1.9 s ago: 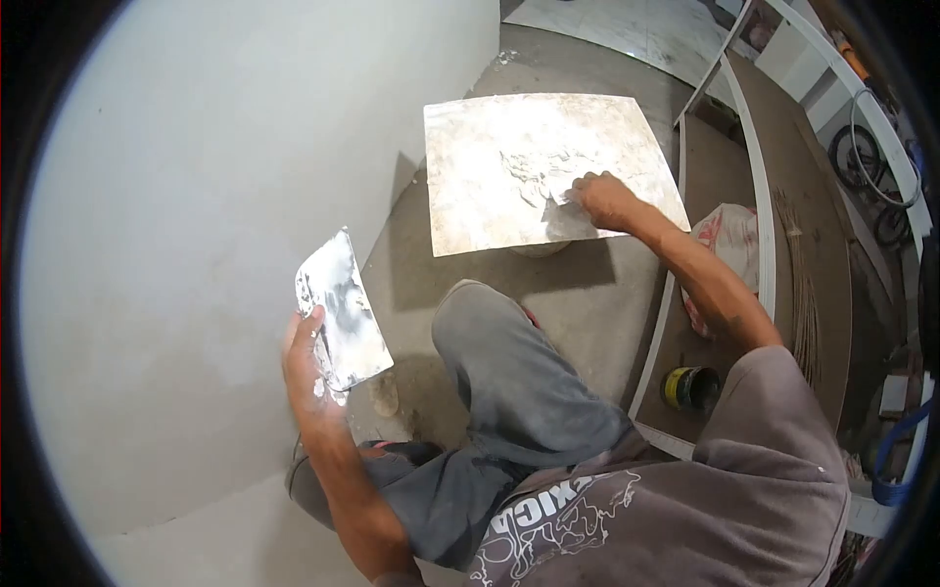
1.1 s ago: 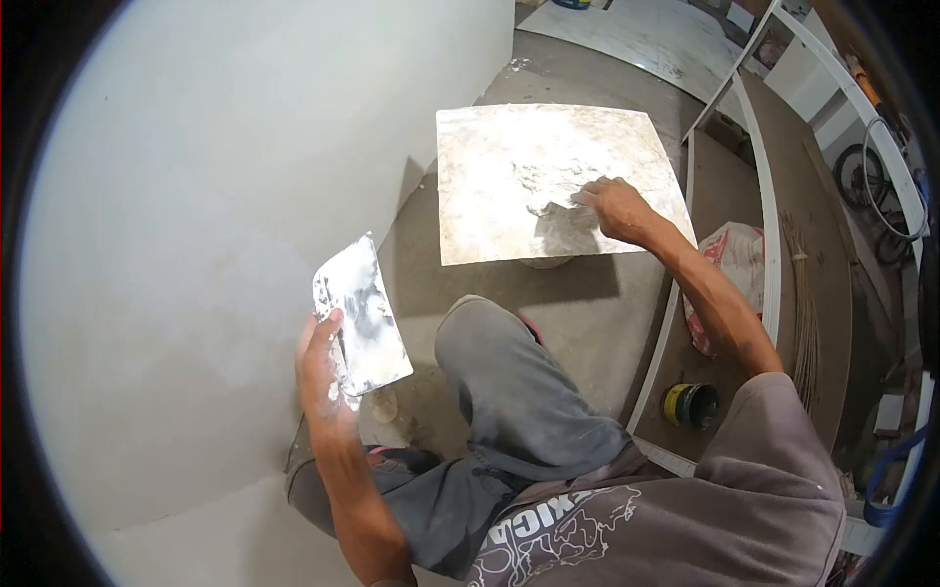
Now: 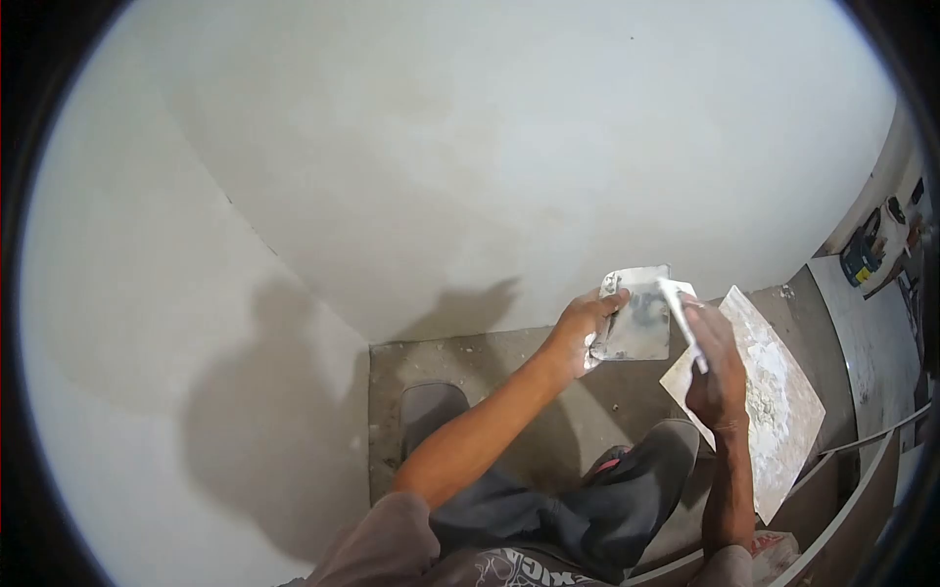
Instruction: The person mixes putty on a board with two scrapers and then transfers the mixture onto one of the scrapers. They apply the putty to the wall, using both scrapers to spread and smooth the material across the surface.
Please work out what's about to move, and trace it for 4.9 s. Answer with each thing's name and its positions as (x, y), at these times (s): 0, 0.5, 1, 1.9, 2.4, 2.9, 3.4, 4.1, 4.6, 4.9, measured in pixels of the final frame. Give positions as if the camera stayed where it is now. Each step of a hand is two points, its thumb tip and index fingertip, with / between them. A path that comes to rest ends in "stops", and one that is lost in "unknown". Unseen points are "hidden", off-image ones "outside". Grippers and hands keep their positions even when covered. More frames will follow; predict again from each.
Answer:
large putty-coated metal scraper with a rounded corner: (634, 314) (618, 302) (616, 311) (586, 294) (614, 303) (616, 298) (592, 312) (588, 302) (580, 309) (580, 315)
small dark-stained rectangular metal scraper: (683, 320) (659, 318) (684, 318) (653, 347) (642, 340) (648, 311) (621, 113) (582, 107) (615, 192) (609, 141)
left hand: (625, 291)/(637, 293) (618, 280)/(614, 274) (604, 285)/(602, 277) (583, 307)/(543, 281) (608, 332)/(595, 319) (609, 328)/(602, 316) (578, 298)/(575, 296) (578, 300)/(573, 301) (567, 297)/(564, 301) (567, 300)/(566, 303)
right hand: (690, 347)/(688, 309) (670, 354)/(647, 325) (691, 346)/(669, 320) (659, 351)/(656, 347) (648, 343)/(643, 336) (670, 295)/(661, 290) (645, 132)/(631, 107) (594, 118)/(561, 97) (614, 210)/(595, 186) (621, 157)/(594, 127)

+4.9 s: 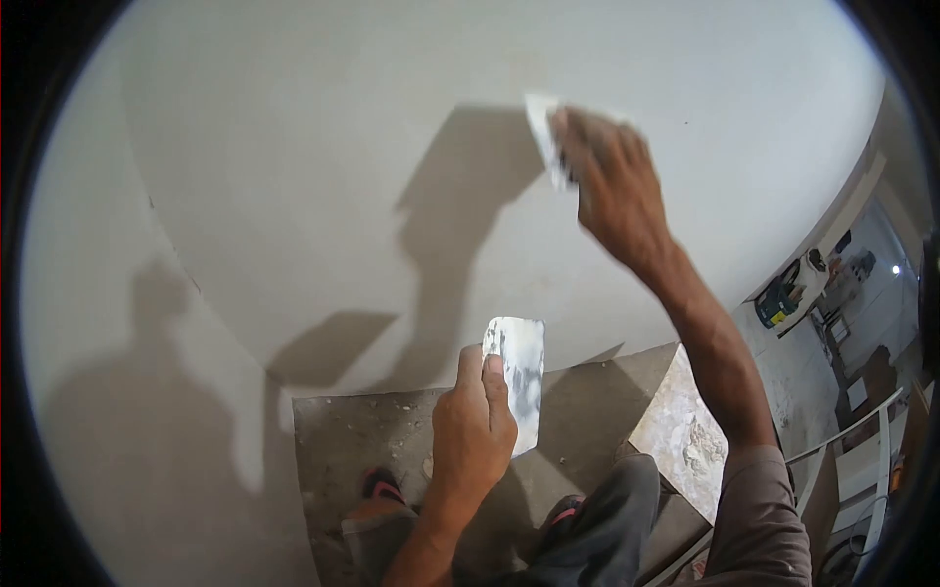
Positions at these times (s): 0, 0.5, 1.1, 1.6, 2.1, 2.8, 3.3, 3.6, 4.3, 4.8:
large putty-coated metal scraper with a rounded corner: (515, 382) (511, 380) (504, 387) (492, 392) (493, 391) (471, 392) (461, 397) stops
small dark-stained rectangular metal scraper: (576, 142) (553, 170) (538, 284) (581, 283) (578, 201) (575, 246) (505, 249) (570, 231) (551, 236) (560, 291)
left hand: (497, 360)/(493, 364) (492, 367)/(486, 368) (481, 366)/(481, 374) (457, 365)/(460, 372) (458, 368)/(462, 378) (436, 367)/(442, 375) (420, 376)/(421, 363) (416, 376)/(431, 372) (418, 379)/(429, 393) (409, 375)/(428, 400)
right hand: (586, 167)/(561, 119) (550, 189)/(530, 152) (542, 300)/(523, 270) (586, 297)/(583, 276) (575, 233)/(588, 192) (548, 262)/(582, 232) (520, 282)/(524, 240) (569, 266)/(582, 225) (551, 252)/(539, 219) (569, 306)/(557, 285)

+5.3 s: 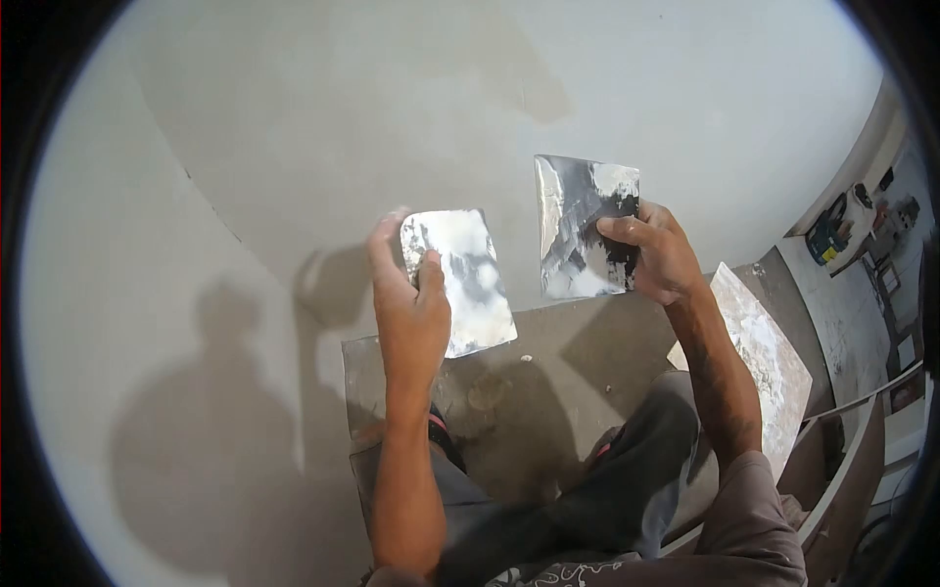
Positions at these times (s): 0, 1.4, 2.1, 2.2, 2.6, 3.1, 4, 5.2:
large putty-coated metal scraper with a rounded corner: (460, 282) (520, 310) (496, 276) (493, 273) (490, 265) (474, 264) (453, 277) (448, 286)
small dark-stained rectangular metal scraper: (587, 227) (580, 240) (612, 105) (579, 54) (533, 43) (530, 146) (513, 163) (600, 222)
left hand: (418, 247)/(415, 230) (521, 240)/(511, 246) (488, 245)/(479, 251) (483, 246)/(472, 254) (473, 244)/(471, 256) (428, 231)/(438, 259) (384, 232)/(404, 250) (392, 234)/(408, 237)
right hand: (605, 220)/(592, 213) (595, 232)/(585, 227) (631, 125)/(627, 121) (598, 75)/(578, 49) (550, 58)/(515, 30) (543, 157)/(515, 137) (526, 177)/(504, 149) (614, 219)/(604, 214)

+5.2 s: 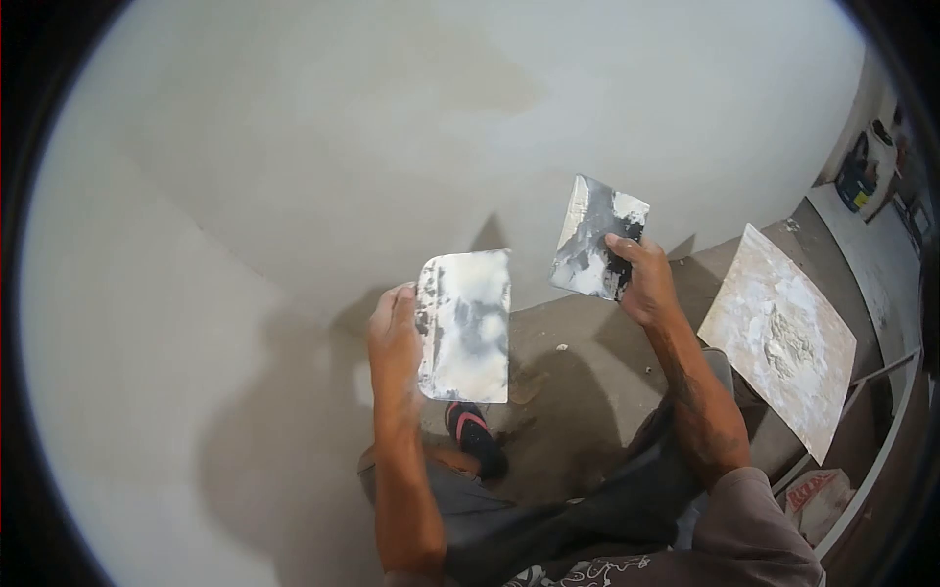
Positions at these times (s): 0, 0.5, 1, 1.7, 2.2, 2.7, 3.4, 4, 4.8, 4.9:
large putty-coated metal scraper with a rounded corner: (464, 326) (481, 332) (509, 418) (520, 463) (530, 470) (524, 443) (525, 441) hidden hidden hidden
small dark-stained rectangular metal scraper: (599, 239) (596, 238) (596, 238) (599, 240) (598, 243) (599, 240) (623, 126) hidden hidden hidden
left hand: (407, 291)/(424, 287) (409, 284)/(446, 296) (460, 395)/(486, 408) (480, 449)/(500, 453) (489, 459)/(509, 459) (478, 433)/(495, 433) (452, 403)/(461, 415) unknown
right hand: (612, 235)/(603, 229) (608, 233)/(598, 221) (609, 241)/(603, 239) (614, 238)/(606, 230) (612, 239)/(608, 233) (616, 243)/(610, 231) (657, 138)/(646, 169) unknown

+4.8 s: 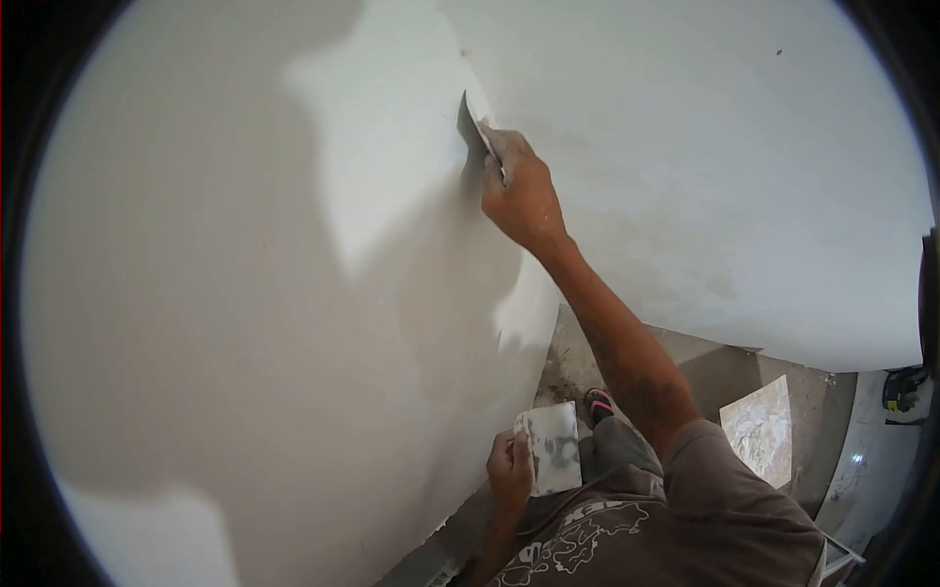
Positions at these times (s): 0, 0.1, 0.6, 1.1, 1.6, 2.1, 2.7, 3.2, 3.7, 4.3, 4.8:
large putty-coated metal scraper with a rounded corner: (549, 448) (550, 449) (546, 450) (545, 450) (547, 450) (546, 452) (547, 453) (547, 455) (545, 451) (550, 450) (591, 410)
small dark-stained rectangular metal scraper: (482, 134) (469, 145) (536, 167) (504, 139) (534, 162) (534, 194) (528, 190) (529, 203) (471, 272) (615, 377) (626, 448)
left hand: (522, 435)/(523, 439) (521, 434)/(523, 439) (522, 431)/(522, 436) (521, 433)/(519, 437) (520, 436)/(520, 440) (520, 434)/(521, 438) (520, 435)/(523, 439) (520, 436)/(521, 438) (520, 432)/(520, 434) (526, 436)/(539, 429) (578, 410)/(590, 400)
right hand: (492, 161)/(485, 128) (481, 184)/(474, 141) (543, 181)/(543, 181) (513, 172)/(513, 128) (544, 167)/(546, 167) (549, 222)/(537, 199) (540, 216)/(531, 189) (543, 222)/(537, 208) (489, 307)/(479, 262) (622, 395)/(607, 375) (631, 473)/(610, 462)

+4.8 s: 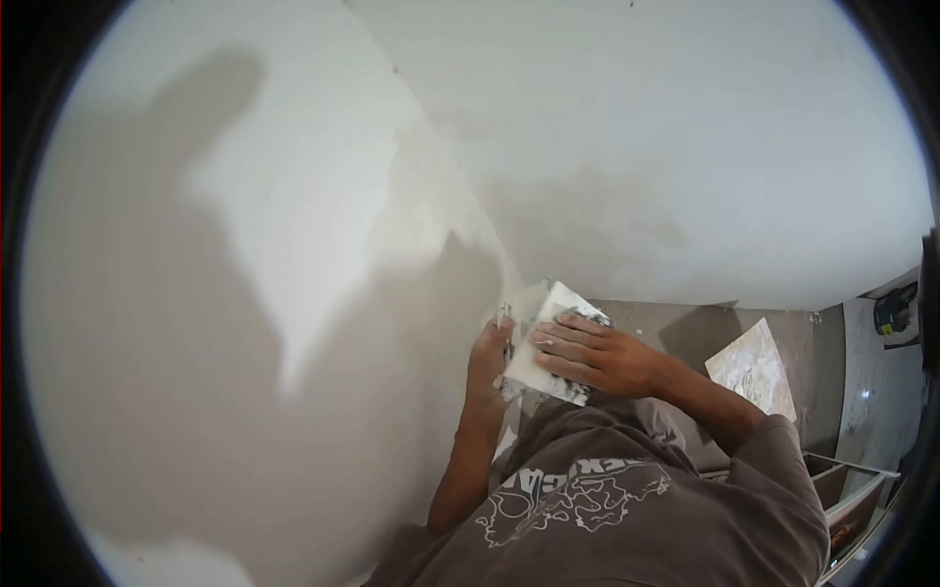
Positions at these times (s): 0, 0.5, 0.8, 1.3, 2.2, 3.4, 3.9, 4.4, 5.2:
large putty-coated metal scraper with a rounded corner: (520, 323) (565, 313) (591, 357) (605, 389) (605, 405) (600, 401) (619, 414) (694, 405) (733, 347)
small dark-stained rectangular metal scraper: (557, 343) (668, 382) (671, 472) (680, 488) (679, 496) (682, 497) (718, 438) (728, 426) (729, 400)
left hand: (504, 321)/(520, 316) (542, 287)/(549, 286) (577, 329)/(577, 334) (594, 364)/(594, 366) (600, 381)/(598, 379) (597, 377)/(598, 376) (617, 389)/(615, 392) (696, 384)/(689, 387) (737, 332)/(731, 336)
right hand: (575, 378)/(538, 355) (676, 409)/(673, 373) (664, 487)/(673, 456) (674, 500)/(683, 473) (672, 508)/(682, 484) (674, 506)/(687, 485) (716, 443)/(720, 437) (731, 430)/(734, 427) (732, 405)/(729, 405)

